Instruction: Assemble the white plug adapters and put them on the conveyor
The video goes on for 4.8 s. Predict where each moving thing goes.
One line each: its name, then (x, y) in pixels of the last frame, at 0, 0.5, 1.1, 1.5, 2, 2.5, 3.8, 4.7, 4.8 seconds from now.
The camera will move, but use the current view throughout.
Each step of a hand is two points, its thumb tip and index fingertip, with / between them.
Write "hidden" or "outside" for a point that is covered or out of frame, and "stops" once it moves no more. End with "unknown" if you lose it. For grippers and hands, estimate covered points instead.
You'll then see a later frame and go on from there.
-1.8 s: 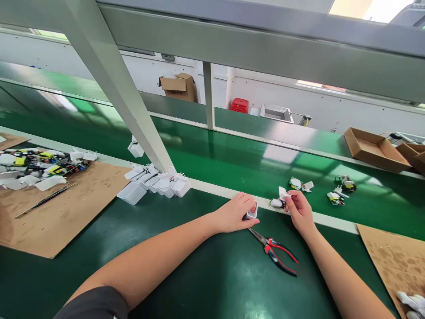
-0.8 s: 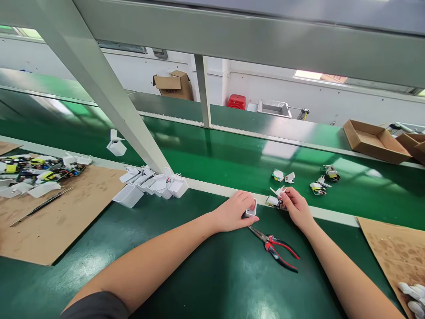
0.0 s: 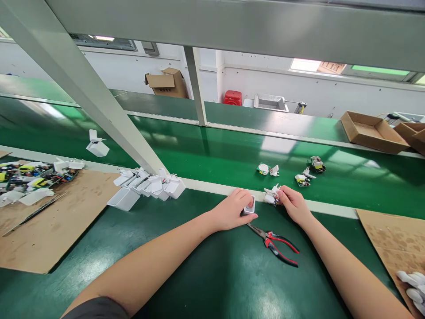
right hand: (278, 192)/(279, 201) (278, 191)/(280, 202) (277, 191)/(280, 202) (277, 191)/(280, 202) (277, 191)/(280, 202) (277, 191)/(280, 202) (277, 191)/(278, 198) (273, 191)/(274, 188) (274, 190)/(273, 184)

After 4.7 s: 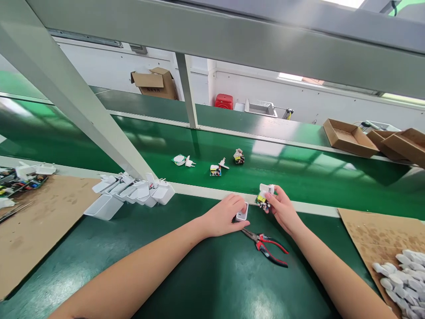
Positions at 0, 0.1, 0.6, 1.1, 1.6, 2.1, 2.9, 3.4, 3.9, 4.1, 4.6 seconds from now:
circuit board with white plug cap: (264, 198) (263, 196) (257, 198) (259, 207) (258, 205) (263, 200) (254, 205) (253, 212) (253, 204) (255, 204) (263, 197)
left hand: (247, 225)/(242, 217) (247, 224)/(243, 216) (247, 225)/(243, 216) (249, 228)/(243, 220) (246, 222)/(242, 214) (247, 225)/(244, 204) (243, 224)/(242, 208) (249, 226)/(241, 209) (248, 224)/(246, 209) (249, 225)/(246, 209) (242, 217)/(243, 208)
right hand: (264, 194)/(265, 191) (264, 193)/(264, 188) (259, 205)/(259, 192) (252, 216)/(259, 205) (253, 216)/(259, 201) (265, 194)/(262, 194) (252, 213)/(258, 200) (256, 220)/(247, 207) (254, 209)/(256, 203) (250, 216)/(252, 197) (268, 195)/(261, 191)

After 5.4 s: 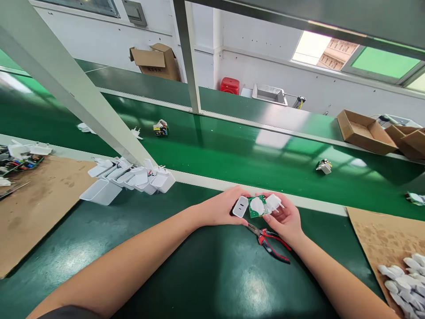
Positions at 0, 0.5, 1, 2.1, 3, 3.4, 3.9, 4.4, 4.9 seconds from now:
white adapter housing: (240, 206) (237, 218) (238, 217) (238, 217) stops
circuit board with white plug cap: (262, 206) (253, 220) (251, 219) (251, 220) (251, 221) (254, 223) (251, 222) (250, 224) (250, 225)
left hand: (247, 226)/(252, 201) (249, 233)/(246, 211) (246, 233)/(246, 210) (246, 233)/(244, 211) (246, 235)/(244, 212) stops
right hand: (262, 216)/(265, 197) (254, 232)/(255, 209) (254, 231)/(254, 208) (253, 232)/(252, 210) (252, 234)/(254, 212) (254, 235)/(258, 212) (251, 235)/(254, 212) (250, 237)/(251, 213) (249, 240)/(252, 215)

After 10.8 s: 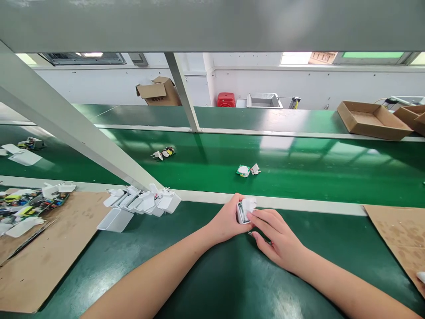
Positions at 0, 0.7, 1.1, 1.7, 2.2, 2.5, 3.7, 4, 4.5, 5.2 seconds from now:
white adapter housing: (241, 214) (245, 224) (245, 227) stops
circuit board with white plug cap: (248, 207) (252, 224) (252, 228) (253, 229) (254, 231) (253, 230) (257, 229) (259, 228) (258, 228) (257, 231)
left hand: (254, 226)/(247, 208) (258, 242)/(251, 218) (259, 245)/(252, 219) (257, 243)/(252, 220) (258, 247)/(252, 221) (258, 246)/(252, 221) stops
right hand: (258, 235)/(248, 216) (265, 234)/(263, 219) (259, 239)/(252, 220) (260, 239)/(258, 218) (255, 241)/(253, 220) (258, 238)/(252, 218) (256, 246)/(257, 222) (259, 246)/(262, 223) (259, 245)/(261, 223) (257, 247)/(258, 225)

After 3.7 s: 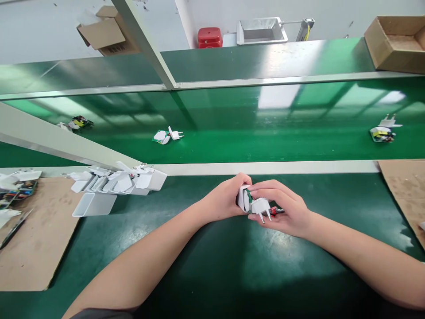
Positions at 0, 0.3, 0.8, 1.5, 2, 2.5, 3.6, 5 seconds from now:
white adapter housing: (242, 198) (242, 197) (242, 197) (243, 199) (242, 200) (242, 199) (236, 188) (240, 195)
left hand: (255, 214)/(249, 191) (255, 213)/(249, 190) (255, 213)/(250, 190) (253, 213)/(250, 191) (253, 213)/(249, 192) (254, 213)/(249, 192) (254, 204)/(245, 183) (256, 211)/(250, 188)
right hand: (253, 219)/(252, 197) (256, 218)/(259, 198) (256, 218)/(258, 198) (254, 220)/(254, 200) (252, 218)/(251, 202) (256, 221)/(257, 201) (263, 210)/(266, 192) (257, 215)/(257, 196)

